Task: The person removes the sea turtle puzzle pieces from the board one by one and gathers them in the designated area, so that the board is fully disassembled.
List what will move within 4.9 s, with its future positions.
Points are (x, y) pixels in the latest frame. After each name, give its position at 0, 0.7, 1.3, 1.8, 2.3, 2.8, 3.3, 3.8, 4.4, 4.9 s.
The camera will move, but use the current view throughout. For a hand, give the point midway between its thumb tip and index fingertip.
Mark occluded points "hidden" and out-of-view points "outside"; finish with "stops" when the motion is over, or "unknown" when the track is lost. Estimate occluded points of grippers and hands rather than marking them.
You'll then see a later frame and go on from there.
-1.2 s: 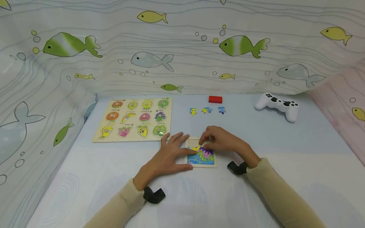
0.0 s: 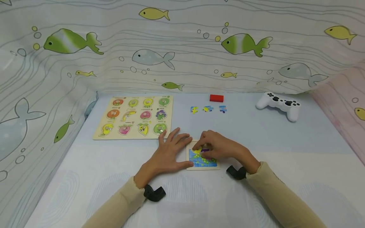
blue and yellow jigsaw piece: (194, 153) (194, 153) (194, 153) (195, 153) (195, 150) (198, 140) (199, 131) (196, 124) stops
right hand: (194, 154) (193, 154) (192, 154) (191, 154) (192, 151) (196, 139) (197, 130) (194, 123) stops

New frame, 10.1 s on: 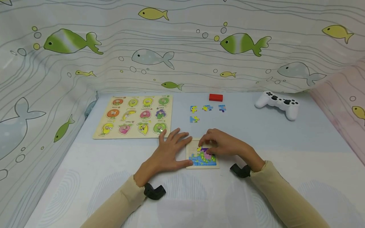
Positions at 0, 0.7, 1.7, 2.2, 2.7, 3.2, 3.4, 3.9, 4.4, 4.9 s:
yellow, green and purple jigsaw piece: (202, 153) (202, 152) (202, 152) (202, 152) (202, 151) (203, 147) (204, 145) (209, 138) (214, 130) (213, 126)
right hand: (200, 150) (199, 151) (197, 153) (197, 153) (198, 152) (200, 146) (201, 145) (206, 138) (212, 132) (210, 127)

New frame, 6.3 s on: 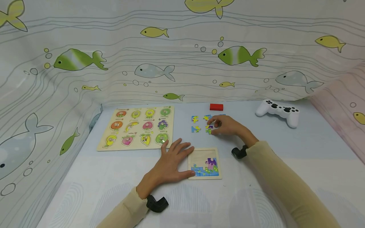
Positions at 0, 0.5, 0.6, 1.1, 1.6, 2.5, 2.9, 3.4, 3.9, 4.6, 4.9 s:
right hand: (207, 129) (206, 128) (206, 128) (206, 127) (208, 127) (216, 142) (214, 149) (209, 156) (207, 162) stops

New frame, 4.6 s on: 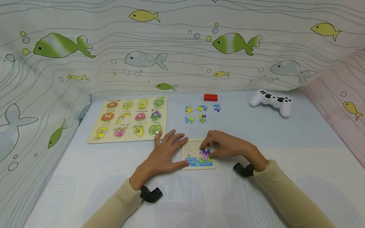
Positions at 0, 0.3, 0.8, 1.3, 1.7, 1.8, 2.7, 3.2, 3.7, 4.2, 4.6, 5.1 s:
purple and pink jigsaw piece: (206, 153) (206, 152) (205, 152) (205, 152) (205, 152) (205, 152) (204, 150) (204, 148) (207, 141) (216, 132) (218, 129) (219, 124)
right hand: (202, 155) (201, 155) (201, 155) (201, 155) (202, 154) (202, 154) (201, 152) (202, 150) (205, 143) (214, 133) (216, 130) (217, 125)

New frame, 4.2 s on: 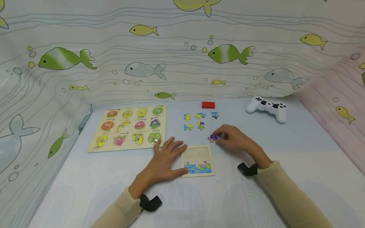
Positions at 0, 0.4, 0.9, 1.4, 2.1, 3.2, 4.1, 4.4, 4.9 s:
purple and pink jigsaw piece: (213, 138) (215, 135) (216, 130) (216, 127) (215, 123) stops
right hand: (212, 139) (214, 136) (215, 131) (213, 128) (213, 124) (212, 126) (195, 155) (191, 163) (188, 167)

